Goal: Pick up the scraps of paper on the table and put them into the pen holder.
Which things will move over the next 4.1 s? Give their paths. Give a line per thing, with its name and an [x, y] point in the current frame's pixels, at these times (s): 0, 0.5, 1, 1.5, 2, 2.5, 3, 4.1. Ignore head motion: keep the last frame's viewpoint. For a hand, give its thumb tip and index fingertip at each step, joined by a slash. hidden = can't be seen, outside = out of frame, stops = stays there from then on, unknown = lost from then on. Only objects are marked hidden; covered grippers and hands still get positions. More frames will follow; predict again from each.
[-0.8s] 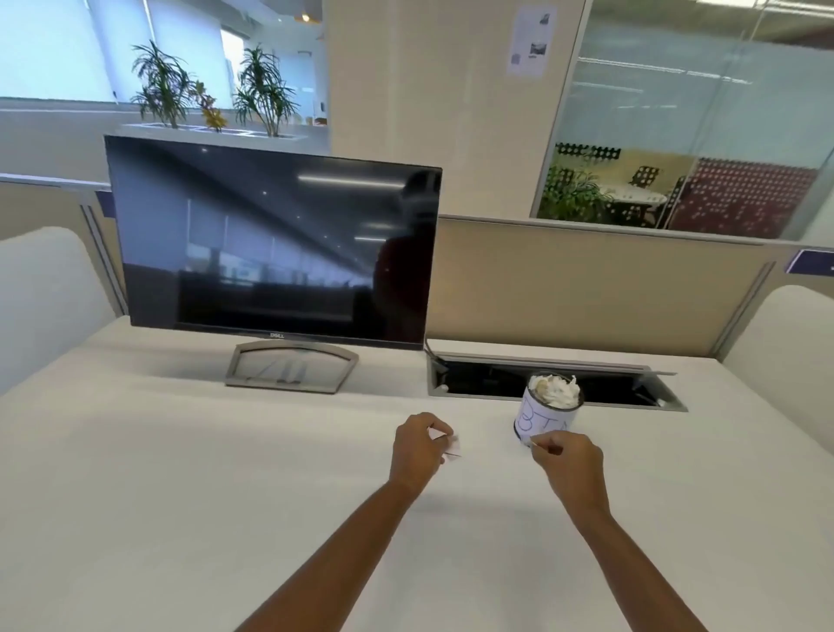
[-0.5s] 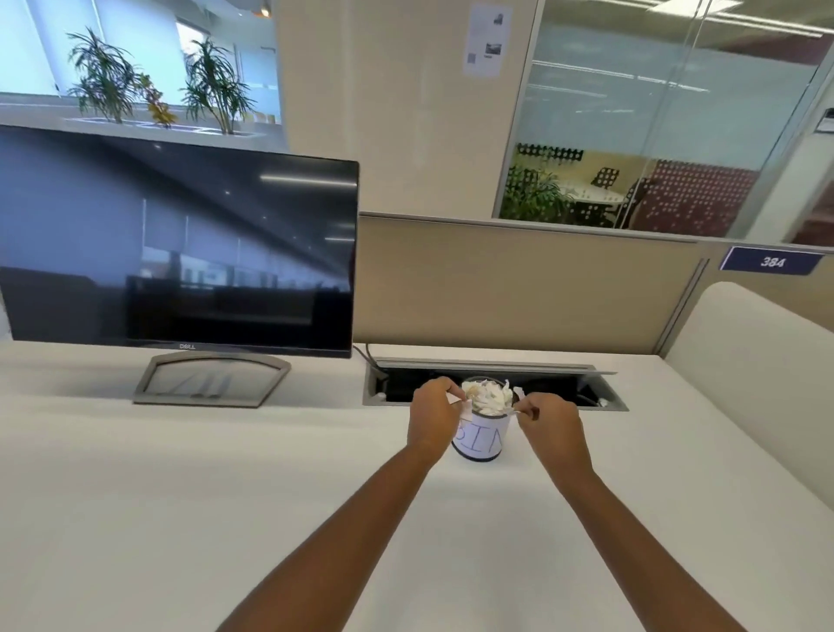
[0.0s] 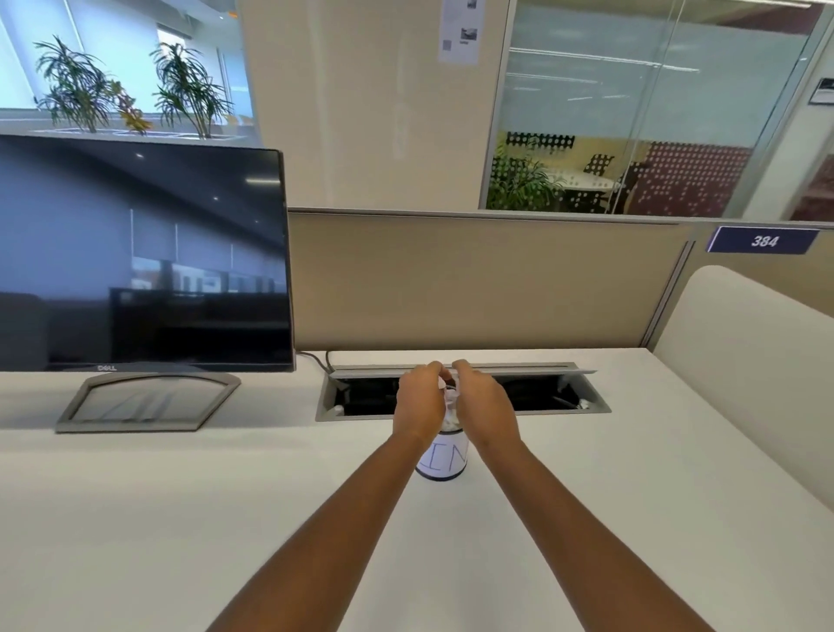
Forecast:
left hand: [431, 382]/[446, 377] [457, 413]/[456, 398] [468, 433]/[457, 392] [469, 431]/[461, 406] [459, 440]/[441, 411] [467, 432]/[474, 409] [429, 405]/[404, 379] [367, 492]/[356, 465]
right hand: [459, 386]/[454, 368] [454, 412]/[449, 402] [430, 450]/[447, 393] [456, 455]/[454, 427] [401, 384]/[392, 407] [458, 375]/[437, 394] [439, 420]/[431, 401] [449, 434]/[434, 400]

